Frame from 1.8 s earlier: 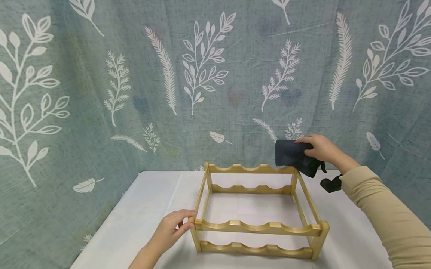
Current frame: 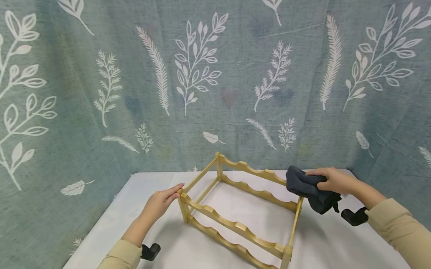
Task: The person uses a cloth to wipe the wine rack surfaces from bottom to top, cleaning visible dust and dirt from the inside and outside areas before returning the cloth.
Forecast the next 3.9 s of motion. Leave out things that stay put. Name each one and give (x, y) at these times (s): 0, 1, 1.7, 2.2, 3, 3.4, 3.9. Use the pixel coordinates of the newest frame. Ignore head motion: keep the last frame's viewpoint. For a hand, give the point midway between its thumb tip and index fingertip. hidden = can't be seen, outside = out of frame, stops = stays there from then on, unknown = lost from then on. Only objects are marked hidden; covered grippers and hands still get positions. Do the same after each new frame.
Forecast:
wooden wine rack: (240, 211) (243, 209) (247, 206) (254, 204) (259, 197) stops
dark gray cloth: (312, 189) (308, 188) (314, 199) (320, 215) (311, 224) (279, 239) (234, 249)
left hand: (174, 190) (220, 214) (219, 213) (216, 203) (217, 187) (216, 202) (221, 198)
right hand: (302, 179) (300, 175) (303, 189) (305, 204) (301, 210) (276, 233) (218, 259)

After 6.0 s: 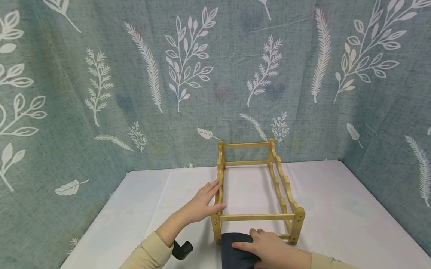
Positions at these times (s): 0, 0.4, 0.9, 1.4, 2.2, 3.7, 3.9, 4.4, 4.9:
dark gray cloth: (238, 251) (266, 251) (292, 251) (289, 252) (235, 249) (313, 231) (310, 234) (303, 251) (302, 251)
right hand: (233, 257) (260, 257) (285, 258) (275, 248) (217, 244) (298, 221) (296, 226) (289, 245) (286, 241)

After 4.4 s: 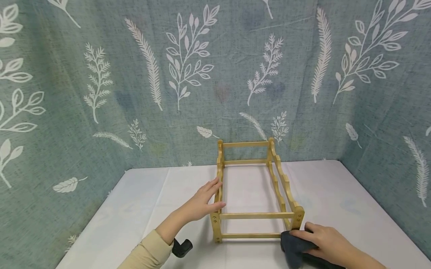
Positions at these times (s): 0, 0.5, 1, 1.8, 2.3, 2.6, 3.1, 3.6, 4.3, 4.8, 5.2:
dark gray cloth: (302, 250) (301, 249) (310, 237) (283, 250) (236, 233) (253, 233) (288, 234) (291, 237) (241, 233) (296, 232) (273, 243)
right hand: (288, 244) (285, 240) (292, 226) (268, 241) (222, 223) (239, 222) (275, 221) (278, 229) (230, 223) (283, 223) (260, 234)

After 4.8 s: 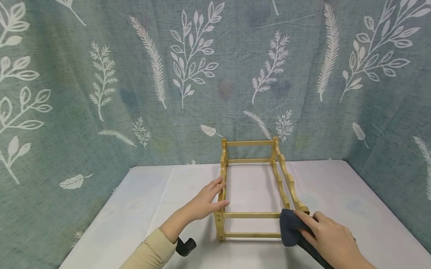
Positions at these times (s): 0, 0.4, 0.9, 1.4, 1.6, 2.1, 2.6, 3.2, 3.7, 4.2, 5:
dark gray cloth: (300, 232) (277, 243) (229, 239) (234, 247) (234, 241) (235, 248) (226, 251) (250, 158) (245, 167) (238, 171) (264, 169)
right hand: (287, 223) (263, 234) (212, 229) (216, 238) (216, 231) (216, 238) (214, 243) (234, 146) (231, 158) (224, 165) (254, 163)

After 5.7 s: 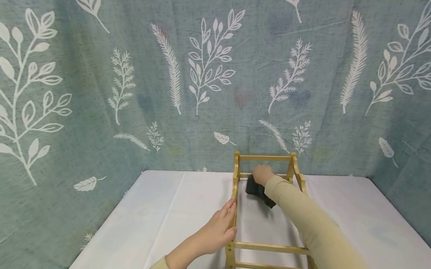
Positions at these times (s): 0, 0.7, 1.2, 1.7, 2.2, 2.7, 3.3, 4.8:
dark gray cloth: (259, 189) (275, 188) (276, 190) (253, 170) (255, 171) (257, 172) (287, 170) (299, 167)
right hand: (247, 178) (264, 179) (263, 179) (239, 163) unknown

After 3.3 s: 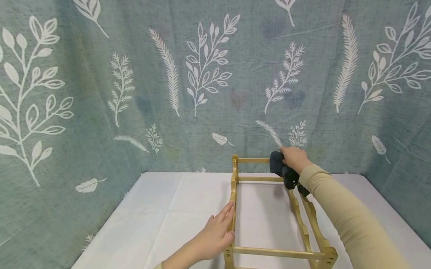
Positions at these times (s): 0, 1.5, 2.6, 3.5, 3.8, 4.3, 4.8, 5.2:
wooden wine rack: (269, 214) (269, 213) (255, 213) (259, 208) (260, 209) (263, 205) (270, 203) (269, 203)
dark gray cloth: (283, 168) (295, 165) (328, 190) (342, 203) (333, 190) (333, 198) (338, 209) (337, 210)
right hand: (272, 158) (281, 157) (307, 174) (321, 184) (315, 176) (315, 187) (320, 197) (319, 200)

